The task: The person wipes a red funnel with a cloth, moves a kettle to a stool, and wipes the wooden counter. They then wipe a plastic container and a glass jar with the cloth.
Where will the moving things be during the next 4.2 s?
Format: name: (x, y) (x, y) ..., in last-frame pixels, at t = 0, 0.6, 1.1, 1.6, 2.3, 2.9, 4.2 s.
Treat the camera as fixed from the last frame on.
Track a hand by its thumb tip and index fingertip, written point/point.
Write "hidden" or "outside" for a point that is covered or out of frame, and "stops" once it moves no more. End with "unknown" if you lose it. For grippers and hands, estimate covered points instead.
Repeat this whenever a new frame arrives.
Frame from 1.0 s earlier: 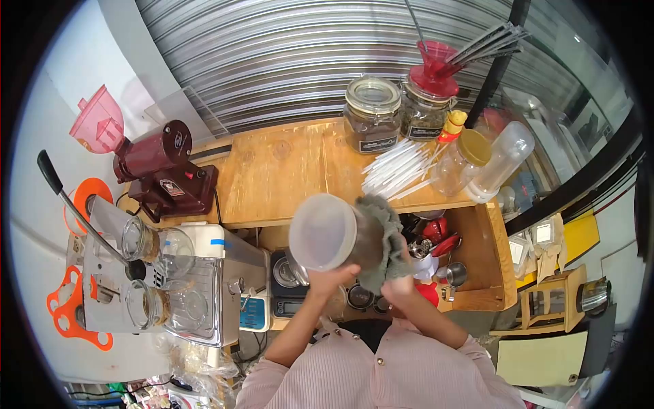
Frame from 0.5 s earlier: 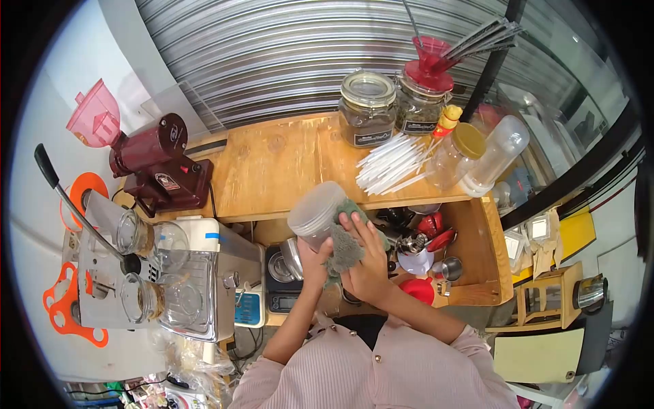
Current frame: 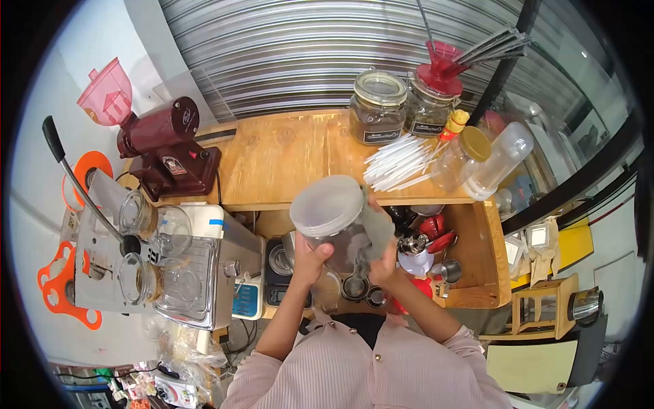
clear plastic container with white lid: (331, 217) (323, 229) (325, 236) (299, 203) (318, 226) (338, 244) (265, 186)
green cloth: (376, 231) (369, 256) (369, 212) (327, 229) (362, 238) (358, 286) (329, 237)
left hand: (329, 247)/(315, 207) (349, 266)/(320, 214) (333, 272)/(303, 227) (298, 229)/(288, 202) (321, 253)/(315, 223) (336, 288)/(302, 233) (294, 210)/(263, 192)
right hand: (359, 251)/(358, 220) (380, 222)/(353, 216) (375, 209)/(352, 203) (326, 258)/(330, 222) (357, 257)/(354, 229) (373, 230)/(353, 226) (338, 221)/(323, 220)

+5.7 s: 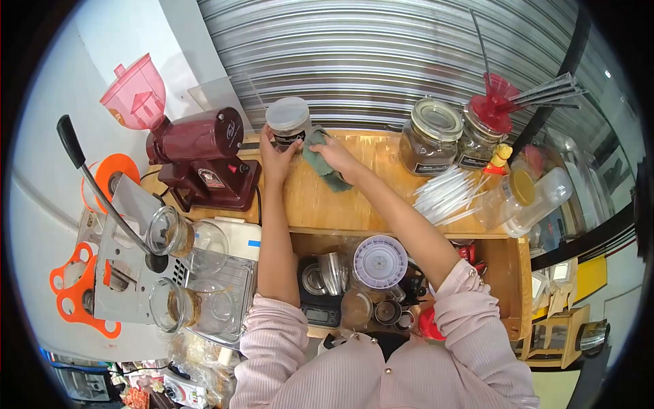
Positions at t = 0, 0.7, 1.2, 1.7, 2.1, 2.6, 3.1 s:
green cloth: (324, 161) (432, 172) (485, 171) (410, 105) (400, 99) (407, 114) (396, 116)
glass jar with clip-top lid: (430, 137) (430, 137) (432, 133) (416, 139) (404, 141) stops
left hand: (300, 142)/(270, 124) (406, 161)/(376, 131) (435, 171)/(410, 116) (424, 171)/(403, 121) (411, 171)/(384, 122) stops
right hand: (309, 146)/(307, 141) (457, 147)/(437, 139) (515, 157)/(498, 141) (415, 117)/(418, 104) (399, 103)/(407, 86) (414, 104)/(420, 89) (395, 129)/(394, 100)

